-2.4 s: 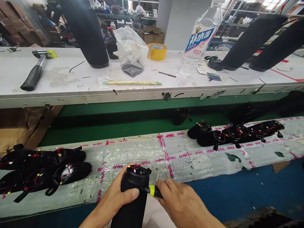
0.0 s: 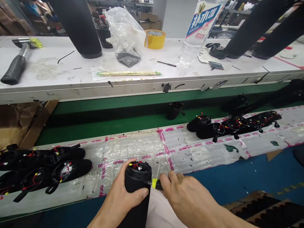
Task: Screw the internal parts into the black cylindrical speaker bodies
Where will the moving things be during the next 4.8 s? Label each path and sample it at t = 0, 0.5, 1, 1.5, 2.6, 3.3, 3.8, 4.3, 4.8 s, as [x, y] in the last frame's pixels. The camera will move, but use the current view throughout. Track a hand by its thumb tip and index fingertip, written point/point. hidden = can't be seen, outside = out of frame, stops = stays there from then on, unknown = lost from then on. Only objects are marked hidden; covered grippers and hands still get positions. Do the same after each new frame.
yellow and black utility knife: [157, 184] [160, 181] [159, 181] [160, 183] [158, 175] [157, 179] [166, 168] [155, 169] [163, 168]
black cylindrical speaker body: [135, 195] [134, 193] [135, 194] [135, 194] [135, 188] [135, 192] [135, 188] [140, 184] [132, 185]
left hand: [146, 185]/[136, 161] [139, 181]/[141, 162] [140, 184]/[140, 159] [145, 185]/[141, 160] [140, 176]/[140, 156] [143, 180]/[140, 160] [142, 173]/[141, 158] [133, 165]/[130, 154] [130, 179]/[136, 159]
right hand: [173, 188]/[166, 188] [158, 185]/[159, 179] [162, 184]/[164, 184] [168, 186]/[168, 186] [159, 179]/[161, 176] [159, 183]/[164, 182] [160, 169]/[163, 173] [144, 178]/[150, 161] [155, 176]/[155, 167]

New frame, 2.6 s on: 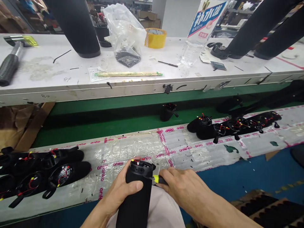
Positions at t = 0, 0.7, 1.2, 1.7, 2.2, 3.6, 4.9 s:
yellow and black utility knife: [159, 179] [158, 183] [168, 172] [156, 173] [164, 171] [153, 182] [153, 183]
black cylindrical speaker body: [136, 194] [135, 198] [136, 194] [140, 189] [132, 191] [132, 194] [129, 195]
left hand: [141, 182]/[140, 160] [144, 186]/[141, 163] [143, 178]/[141, 161] [133, 169]/[130, 157] [131, 185]/[136, 162] [133, 184]/[132, 161] [132, 185]/[131, 163]
right hand: [160, 183]/[162, 180] [160, 187]/[165, 186] [161, 173]/[165, 177] [144, 183]/[150, 163] [156, 181]/[156, 171] [152, 185]/[157, 180] [153, 189]/[158, 184]

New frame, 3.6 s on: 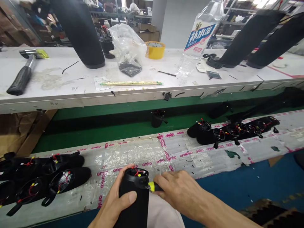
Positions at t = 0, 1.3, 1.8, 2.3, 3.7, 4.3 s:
yellow and black utility knife: [154, 187] [154, 189] [154, 188] [155, 189] [140, 187] [141, 189]
black cylindrical speaker body: [134, 199] [130, 199] [130, 198] [131, 200] [124, 193] [124, 195]
left hand: [135, 188]/[133, 165] [134, 189]/[132, 167] [136, 189]/[132, 167] [138, 191]/[131, 167] [124, 178]/[119, 164] [129, 180]/[118, 166]
right hand: [153, 190]/[158, 185] [155, 194]/[159, 190] [159, 192]/[160, 190] [167, 193]/[164, 192] [143, 193]/[142, 189] [143, 194]/[144, 192]

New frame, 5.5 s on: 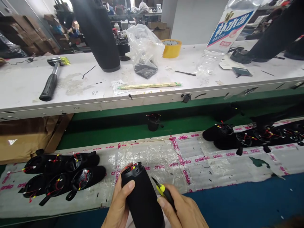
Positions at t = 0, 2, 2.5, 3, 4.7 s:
yellow and black utility knife: [164, 192] [187, 166] [186, 174] [184, 185] [175, 181]
black cylindrical speaker body: [142, 197] [133, 156] stops
black cylindrical speaker body: [153, 122] [179, 174] [177, 177] [178, 203] [161, 191]
left hand: [133, 178]/[133, 168] [145, 177]/[148, 138] [163, 159]/[151, 145] [170, 181]/[155, 157] [156, 170]/[142, 155]
right hand: [161, 198]/[159, 189] [194, 164]/[180, 163] unknown

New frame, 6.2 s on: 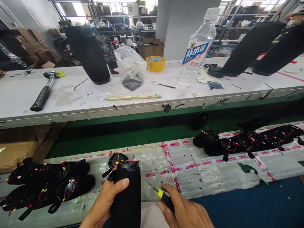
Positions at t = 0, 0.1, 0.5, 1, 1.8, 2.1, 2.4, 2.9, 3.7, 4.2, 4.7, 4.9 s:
yellow and black utility knife: hidden hidden [161, 196] [161, 194] [161, 195] [159, 192] [170, 182] [163, 197] [166, 197] [165, 192] [165, 197] [165, 196]
black cylindrical speaker body: [127, 196] [131, 199] [137, 205] [137, 206] [139, 208] [138, 205] [137, 202] [142, 196] [143, 204] [143, 205] [143, 208] [143, 209]
left hand: [128, 175]/[128, 168] [130, 183]/[133, 171] [139, 196]/[141, 171] [142, 198]/[145, 177] [148, 200]/[139, 174] [141, 197]/[143, 175] [134, 190]/[142, 184] [130, 172]/[145, 177] [148, 194]/[149, 174] [148, 192]/[150, 175] [151, 194]/[148, 175] [153, 194]/[146, 174]

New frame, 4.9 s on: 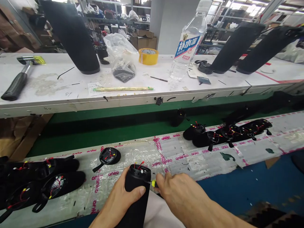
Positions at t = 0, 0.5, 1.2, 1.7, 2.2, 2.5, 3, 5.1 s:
yellow and black utility knife: [155, 184] [153, 178] [153, 179] [164, 172] [162, 174] [164, 175] [177, 122] [167, 179]
black cylindrical speaker body: [134, 197] [134, 193] [134, 195] [133, 192] [135, 182] [137, 157] [129, 152] [128, 153]
black cylindrical speaker body: [177, 118] [177, 118] [177, 118] [177, 118] [177, 118] [177, 118] [177, 118] [142, 193]
left hand: [144, 183]/[137, 165] [139, 177]/[140, 165] [142, 180]/[136, 163] [133, 173]/[135, 163] [141, 174]/[134, 158] [140, 162]/[136, 147] [130, 160]/[129, 143] [143, 176]/[150, 166]
right hand: [167, 185]/[162, 187] [154, 182]/[157, 180] [154, 183]/[156, 182] [162, 175]/[164, 177] [161, 177]/[163, 179] [163, 179]/[163, 180] [171, 123]/[175, 121] [166, 183]/[166, 180]

